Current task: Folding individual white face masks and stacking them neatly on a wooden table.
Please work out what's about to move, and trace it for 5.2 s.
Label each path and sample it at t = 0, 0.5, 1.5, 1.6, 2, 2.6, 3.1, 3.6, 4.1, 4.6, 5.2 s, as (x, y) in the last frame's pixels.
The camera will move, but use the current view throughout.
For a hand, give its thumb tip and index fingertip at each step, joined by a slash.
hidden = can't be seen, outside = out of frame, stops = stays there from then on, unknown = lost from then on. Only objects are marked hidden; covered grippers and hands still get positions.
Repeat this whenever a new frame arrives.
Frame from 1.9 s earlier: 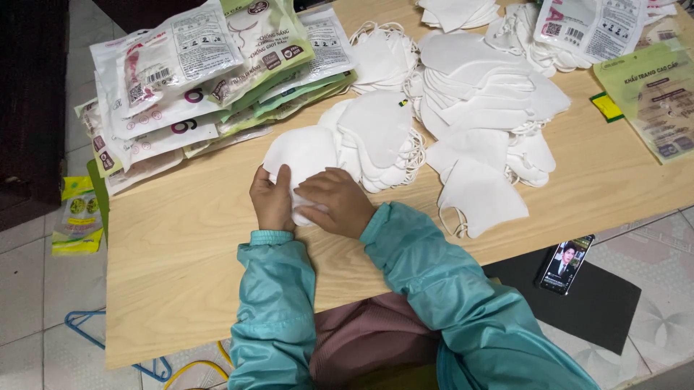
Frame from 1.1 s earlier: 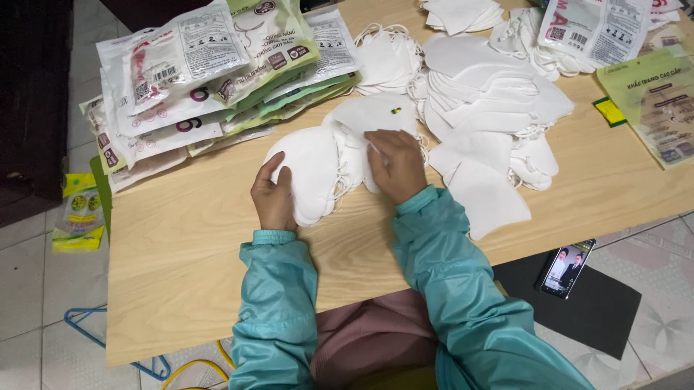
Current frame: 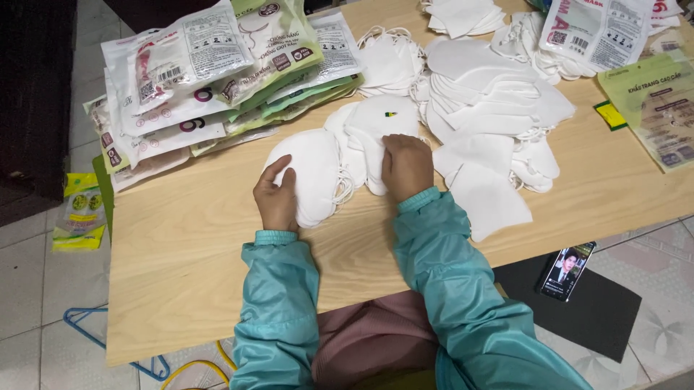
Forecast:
white face mask with green-yellow sticker: (385, 126) (306, 161) (308, 172) (308, 172) hidden hidden hidden hidden hidden hidden hidden
white face mask: hidden (382, 129) (380, 124) (379, 123) (308, 160) (304, 170) (304, 170) hidden hidden hidden hidden
white face mask: hidden hidden hidden hidden (379, 125) (379, 125) (384, 125) (315, 158) (312, 166) (312, 166) hidden
white face mask: hidden hidden hidden hidden hidden hidden hidden (382, 131) (382, 131) (383, 129) (319, 158)
left hand: (288, 171)/(283, 156) (286, 158)/(289, 157) (287, 171)/(284, 157) (287, 171)/(283, 158) (279, 153)/(290, 154) (280, 166)/(280, 166) (279, 168)/(264, 155) (283, 154)/(290, 178) (290, 171)/(278, 152) (293, 172)/(286, 154) (291, 160)/(297, 161)
right hand: (387, 152)/(382, 140) (321, 191)/(309, 178) (377, 153)/(374, 151) (381, 145)/(376, 143) (316, 189)/(306, 182) (362, 164)/(363, 144) (364, 156)/(363, 142) (309, 198)/(301, 188) (371, 162)/(377, 135) (388, 142)/(383, 129) (314, 183)/(310, 164)

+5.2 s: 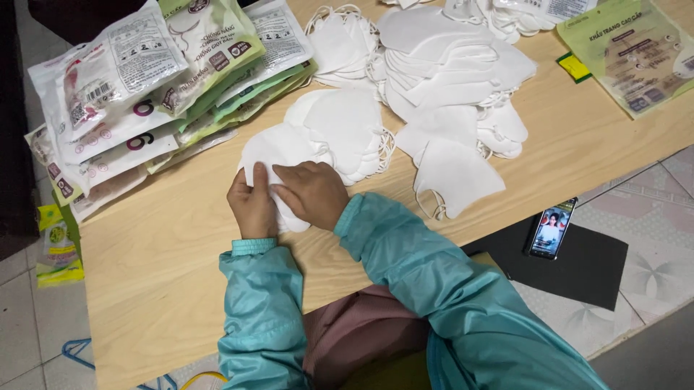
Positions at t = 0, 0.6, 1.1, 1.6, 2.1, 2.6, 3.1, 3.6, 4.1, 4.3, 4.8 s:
white face mask: (345, 122) (345, 122) (318, 117) (274, 161) (273, 169) hidden hidden hidden hidden hidden hidden
white face mask: hidden hidden hidden (348, 121) (344, 114) (279, 152) (273, 169) (273, 169) hidden hidden hidden
white face mask: hidden hidden hidden hidden hidden (353, 119) (353, 119) (346, 115) (282, 158) (279, 159) (281, 169)
left hand: (254, 162)/(261, 162) (244, 173)/(213, 158) (252, 174)/(247, 157) (255, 168)/(249, 160) (250, 173)/(241, 157) (257, 154)/(266, 153) (247, 169)/(219, 153) (249, 174)/(242, 161) (248, 164)/(259, 164) (255, 169)/(251, 162) (255, 173)/(254, 161)
right hand: (279, 183)/(271, 164) (332, 160)/(334, 130) (322, 148)/(315, 138) (285, 189)/(280, 167) (342, 149)/(340, 136) (287, 180)/(279, 168) (327, 141)/(331, 120) (352, 147)/(347, 133) (289, 179)/(280, 166) (280, 181)/(275, 166) (350, 150)/(346, 137)

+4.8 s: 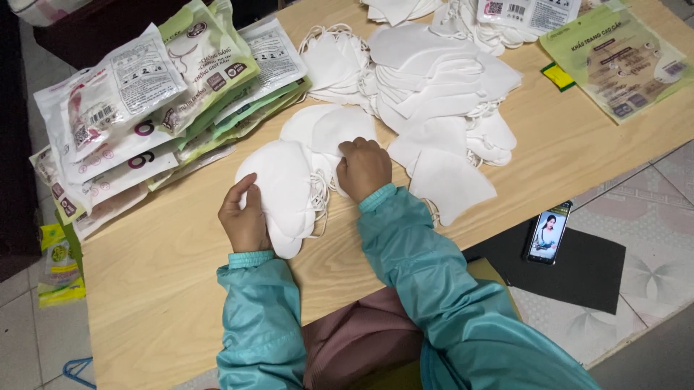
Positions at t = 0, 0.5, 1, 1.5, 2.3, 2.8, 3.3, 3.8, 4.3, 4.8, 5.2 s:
white face mask: (343, 129) (289, 153) (276, 184) (276, 184) hidden hidden hidden hidden hidden hidden hidden
white face mask: hidden (342, 134) (342, 134) (343, 130) (279, 188) (279, 188) hidden hidden hidden hidden hidden
white face mask: hidden hidden hidden hidden (335, 136) (339, 137) (284, 166) (276, 176) (271, 172) (275, 183) hidden
white face mask: hidden hidden hidden hidden hidden hidden (346, 136) (346, 136) (346, 136) (341, 124) (280, 189)
left hand: (253, 189)/(251, 177) (247, 177)/(257, 176) (246, 185)/(251, 190) (255, 188)/(242, 177) (257, 191)/(253, 182) (254, 194)/(249, 186) (227, 180)/(253, 181) (236, 187)/(241, 195) (227, 187)/(233, 196) (233, 186)/(239, 184) (237, 187)/(245, 186)
right hand: (345, 163)/(341, 151) (295, 185)/(286, 171) (325, 183)/(330, 151) (356, 154)/(352, 146) (325, 180)/(332, 157) (347, 168)/(345, 163) (297, 191)/(290, 182) (323, 182)/(328, 149) (324, 187)/(336, 149) (334, 156)/(327, 139) (344, 181)/(336, 143)

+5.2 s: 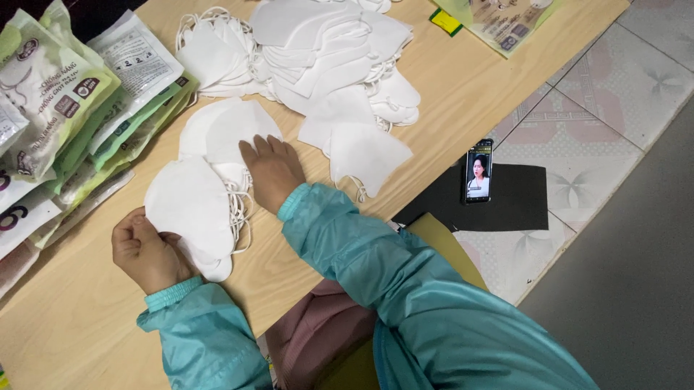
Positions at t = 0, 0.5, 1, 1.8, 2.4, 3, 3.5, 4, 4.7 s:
white face mask: (241, 130) (215, 154) (179, 193) (187, 206) (187, 206) (187, 206) (187, 206) hidden hidden
small pile of white face masks: (213, 132) (213, 132) (213, 132) (217, 132) (249, 117) stops
white face mask: hidden hidden hidden hidden (245, 114) (252, 110) (203, 140) (172, 184) (185, 202)
white face mask: hidden hidden hidden hidden hidden hidden (262, 113) (262, 113) (248, 113)
left hand: (138, 220)/(147, 216) (137, 221)/(144, 215) (133, 222)/(148, 214) (157, 214)/(158, 215) (172, 214)/(127, 210) (172, 219)/(157, 209) (158, 209)/(161, 205) (156, 211)/(162, 210) (166, 214)/(130, 202)
right hand: (264, 180)/(243, 142) (245, 201)/(217, 161) (198, 239)/(173, 213) (213, 160)/(246, 110) (258, 133)/(252, 92) (265, 150)/(260, 139) (221, 170)/(220, 164) (180, 232)/(186, 220) (262, 150)/(259, 135)

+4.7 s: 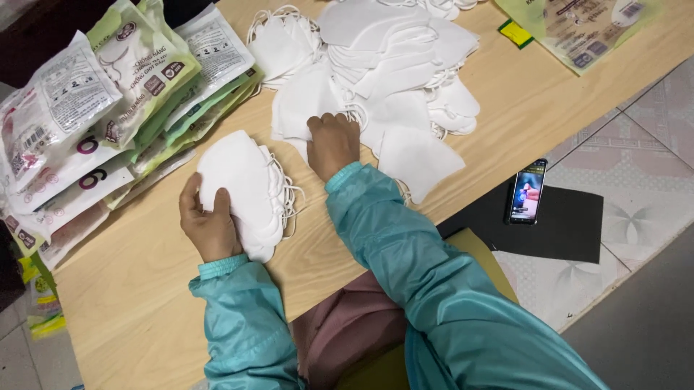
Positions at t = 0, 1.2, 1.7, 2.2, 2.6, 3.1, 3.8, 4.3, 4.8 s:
white face mask: (305, 105) (234, 180) (240, 181) hidden hidden hidden hidden hidden hidden
white face mask: hidden (309, 101) (310, 103) (236, 161) (231, 178) (237, 182) hidden hidden hidden
white face mask: hidden hidden hidden (308, 112) (308, 112) (301, 104) (242, 150) (228, 167) (235, 176)
left hand: (220, 190)/(191, 176) (210, 189)/(210, 191) (221, 191)/(193, 177) (206, 181)/(219, 179) (211, 185)/(216, 185) (212, 186)/(213, 187) (209, 184)/(213, 179) (203, 192)/(211, 192) (215, 188)/(207, 196)
right hand: (312, 142)/(311, 128) (297, 152)/(297, 128) (323, 148)/(313, 142) (245, 181)/(242, 178) (257, 162)/(250, 157) (306, 145)/(304, 139) (253, 172)/(246, 161) (260, 156)/(253, 150) (301, 144)/(304, 139)

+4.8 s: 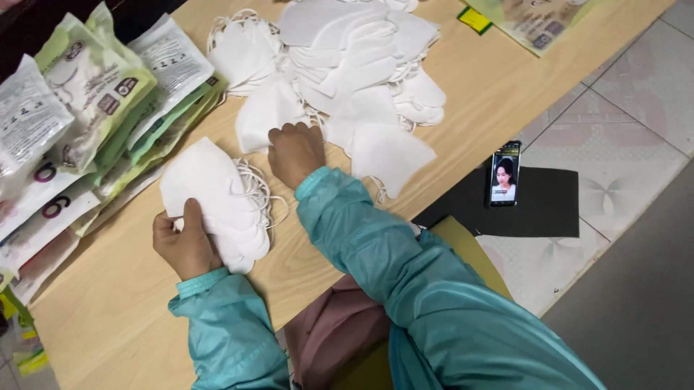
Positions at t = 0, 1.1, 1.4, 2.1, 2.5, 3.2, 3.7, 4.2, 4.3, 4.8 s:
white face mask: (268, 113) (197, 183) (199, 190) hidden hidden hidden hidden hidden hidden hidden
white face mask: hidden (264, 113) (262, 116) (205, 174) (196, 185) (194, 189) (194, 189) (194, 189) (194, 189) hidden
white face mask: hidden hidden hidden (269, 119) (269, 119) (263, 116) (241, 125) (248, 125) (248, 124) (181, 154)
left hand: (187, 202)/(179, 212) (172, 210)/(180, 211) (170, 209)/(180, 212) (179, 201)/(183, 191) (171, 207)/(178, 205) (169, 209)/(173, 204) (170, 208)/(168, 214) (174, 211)/(164, 211) (175, 211)/(161, 207) (172, 208)/(169, 196)
right hand: (271, 149)/(274, 144) (235, 163)/(232, 154) (264, 165)/(265, 149) (220, 175)/(213, 168) (227, 169)/(224, 159) (271, 157)/(269, 148) (262, 128)/(256, 115) (274, 157)/(272, 154) (272, 155)/(270, 153) (217, 183)/(207, 181)

